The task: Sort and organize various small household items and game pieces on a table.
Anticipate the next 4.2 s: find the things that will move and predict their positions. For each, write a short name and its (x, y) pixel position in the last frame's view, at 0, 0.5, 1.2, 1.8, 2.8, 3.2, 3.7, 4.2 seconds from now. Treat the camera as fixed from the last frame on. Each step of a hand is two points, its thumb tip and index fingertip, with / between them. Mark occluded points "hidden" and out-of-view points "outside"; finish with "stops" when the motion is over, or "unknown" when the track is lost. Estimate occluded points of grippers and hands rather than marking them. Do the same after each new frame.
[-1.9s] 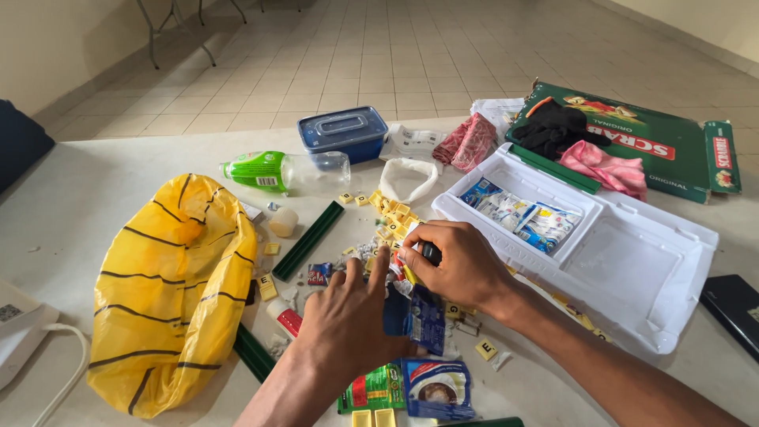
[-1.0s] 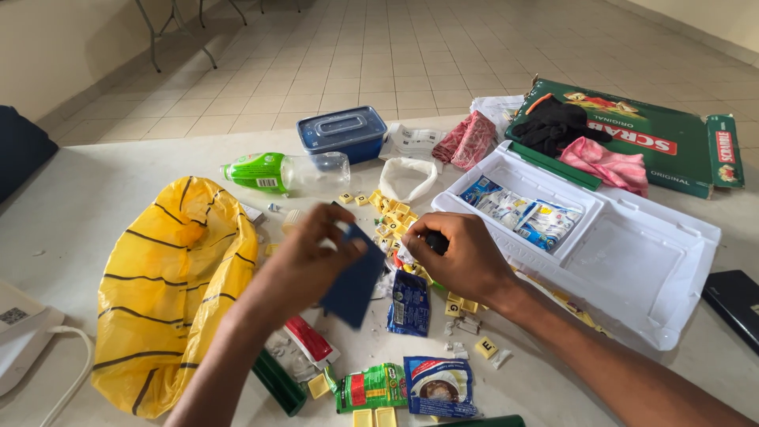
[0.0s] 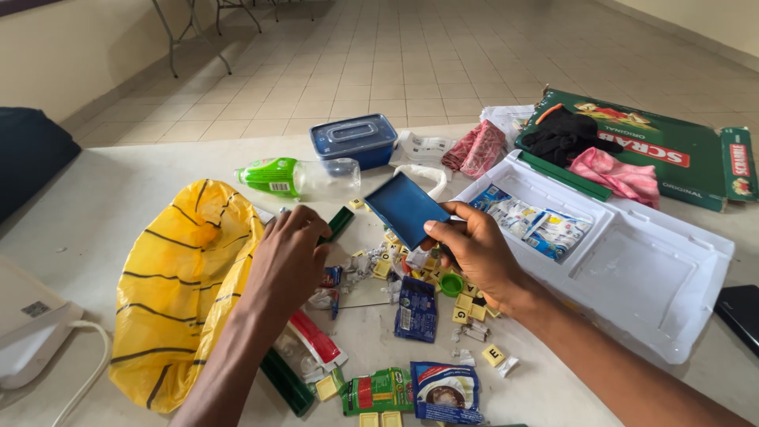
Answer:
flat dark blue plastic tray: (406, 209) (400, 233) (327, 225) stops
black earbud case: hidden hidden hidden hidden (439, 219) (418, 259) (396, 223) (401, 232)
left hand: (328, 248)/(327, 233) (307, 242)/(304, 234) (322, 229)/(305, 213) (314, 248)/(314, 245) (357, 233)/(335, 179) (426, 284)/(417, 251) (392, 241)/(381, 206) (394, 247)/(391, 208)
right hand: (428, 226)/(424, 225) (422, 237)/(414, 229) (403, 259)/(392, 239) (410, 247)/(403, 240) (415, 245)/(435, 194) (426, 249)/(410, 265) (409, 250)/(408, 215) (405, 263)/(403, 213)

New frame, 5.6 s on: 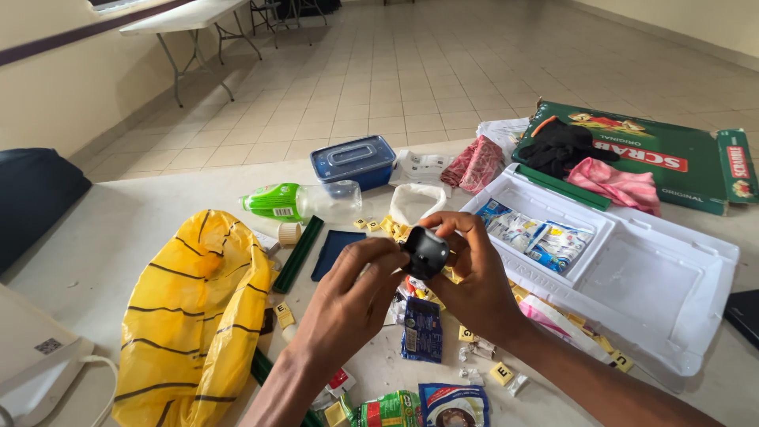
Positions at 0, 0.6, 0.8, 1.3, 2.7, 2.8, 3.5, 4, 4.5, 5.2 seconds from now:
black earbud case: (425, 254) (428, 263) (418, 258) (398, 273) (373, 221) (378, 233) (387, 227) stops
left hand: (402, 280)/(404, 259) (419, 296)/(406, 241) (411, 283)/(397, 235) (396, 276)/(393, 252) (343, 280)/(336, 273) (341, 277)/(332, 272) (339, 271)/(328, 272) (395, 298)/(394, 232) (366, 256)/(356, 214) (358, 263)/(356, 238)
right hand: (418, 280)/(436, 237) (430, 272)/(450, 234) (424, 282)/(428, 243) (401, 301)/(395, 242) (378, 230)/(373, 213) (384, 240)/(376, 222) (397, 227)/(386, 208) (382, 262)/(393, 290) (492, 253)/(480, 239) (457, 217)/(444, 211)

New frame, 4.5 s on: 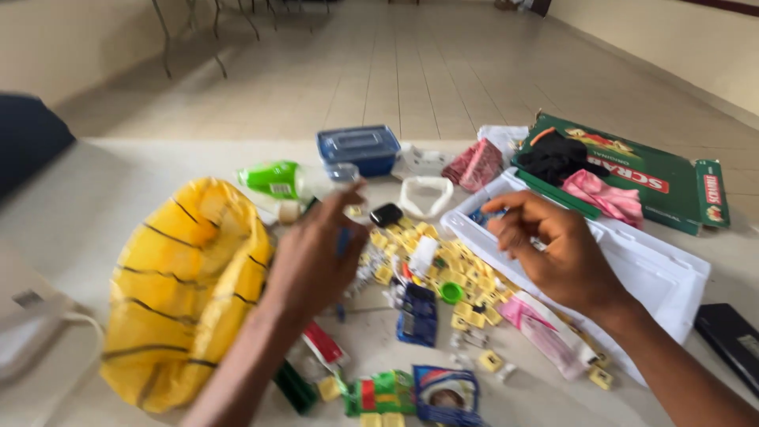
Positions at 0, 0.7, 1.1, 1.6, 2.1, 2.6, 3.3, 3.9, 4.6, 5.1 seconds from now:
small white plastic container: (423, 255) (423, 255) (423, 255) (423, 255) (423, 255) (423, 255) (423, 255) (402, 265) (402, 278) (406, 281)
left hand: (370, 231)/(364, 189) (362, 238)/(362, 213) (362, 242)/(359, 239) (365, 235)/(369, 227) (383, 259)/(374, 265) (381, 264)/(376, 264) (392, 293)/(394, 279) (385, 302)/(392, 287) (370, 288)/(383, 269) (384, 273)/(387, 262)
right hand: (492, 239)/(482, 226) (472, 196)/(457, 191) (444, 192)/(437, 194) (457, 212)/(449, 215) (462, 257)/(455, 246) (491, 231)/(488, 228) (441, 292)/(436, 270) (434, 304)/(423, 282) (433, 307)/(418, 290) (442, 288)/(430, 269)

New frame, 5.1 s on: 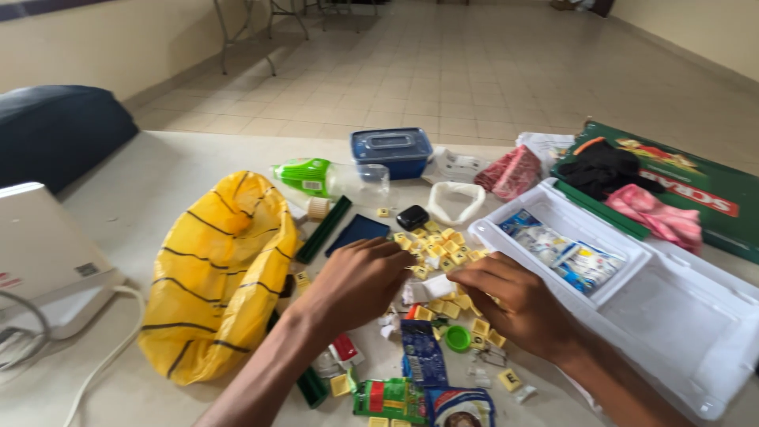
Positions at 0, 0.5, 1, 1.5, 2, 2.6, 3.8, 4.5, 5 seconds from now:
left hand: (407, 275)/(411, 264) (354, 251)/(338, 204) (249, 227)/(243, 225) (336, 216)/(338, 191) (375, 251)/(379, 227) (324, 230)/(327, 224) (373, 222)/(340, 174) (391, 210)/(360, 176) (396, 250)/(392, 248)
right hand: (465, 294)/(454, 274) (460, 294)/(453, 265) (472, 288)/(456, 268) (473, 287)/(460, 267) (477, 289)/(462, 274) (475, 283)/(465, 267) (524, 237)/(520, 233) (490, 259)/(484, 248) (472, 285)/(472, 279)

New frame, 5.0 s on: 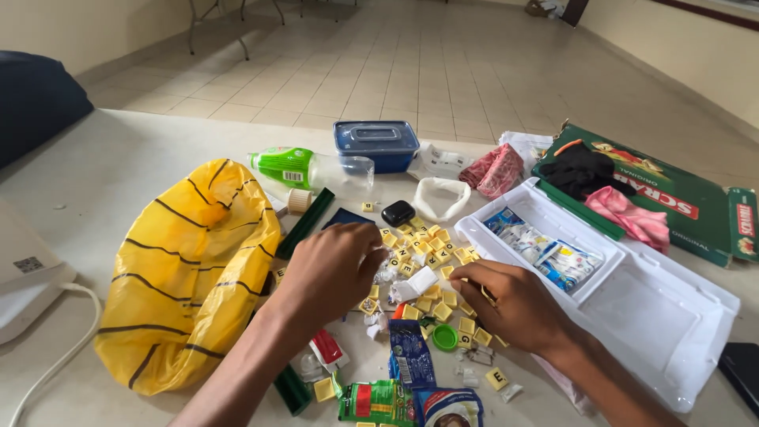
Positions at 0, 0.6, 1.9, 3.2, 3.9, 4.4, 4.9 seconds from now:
yellow plastic bag with black stripes: (187, 275) (187, 275) (174, 257) (188, 263) stops
dark blue sachet with barcode: (410, 353) (410, 353) (410, 353) (410, 353) (432, 314) (450, 316) (450, 316)
left hand: (381, 250)/(376, 248) (318, 223)/(298, 190) (179, 206)/(183, 191) (390, 284)/(400, 257) (374, 285)/(380, 279) (370, 281)/(377, 271) (369, 282)/(377, 271)
right hand: (456, 287)/(455, 281) (461, 283)/(462, 270) (456, 288)/(455, 277) (458, 293)/(445, 274) (438, 326)/(434, 302) (491, 268)/(498, 238) (499, 262)/(502, 246)

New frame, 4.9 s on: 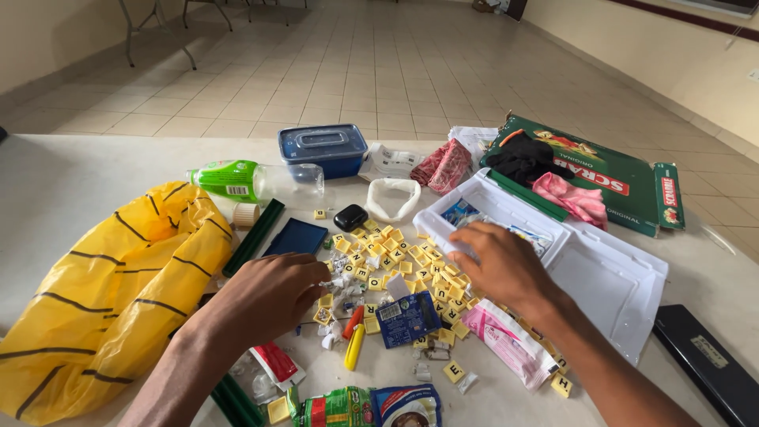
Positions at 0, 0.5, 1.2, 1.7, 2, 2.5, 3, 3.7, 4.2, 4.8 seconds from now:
dark blue sachet with barcode: (408, 319) (408, 319) (408, 319) (408, 319) (408, 319) (408, 319) (408, 319) (439, 260) (408, 313) (412, 294)
small white plastic container: (397, 287) (397, 287) (397, 287) (397, 287) (397, 287) (397, 287) (397, 287) (404, 267) (370, 270) (370, 270)
left hand: (320, 291)/(329, 279) (320, 293)/(326, 285) (320, 294)/(329, 281) (320, 293)/(330, 278) (320, 295)/(329, 281) (317, 288)/(328, 276) (306, 282)/(312, 279) (329, 280)/(329, 277) (249, 238)/(252, 241) (298, 282)/(301, 267)
right hand: (452, 255)/(454, 239) (424, 282)/(425, 267) (484, 249)/(477, 238) (486, 240)/(484, 238) (485, 252)/(478, 242) (489, 236)/(488, 229) (501, 256)/(494, 251) (421, 275)/(422, 261) (417, 279)/(411, 272) (417, 308)/(414, 290)

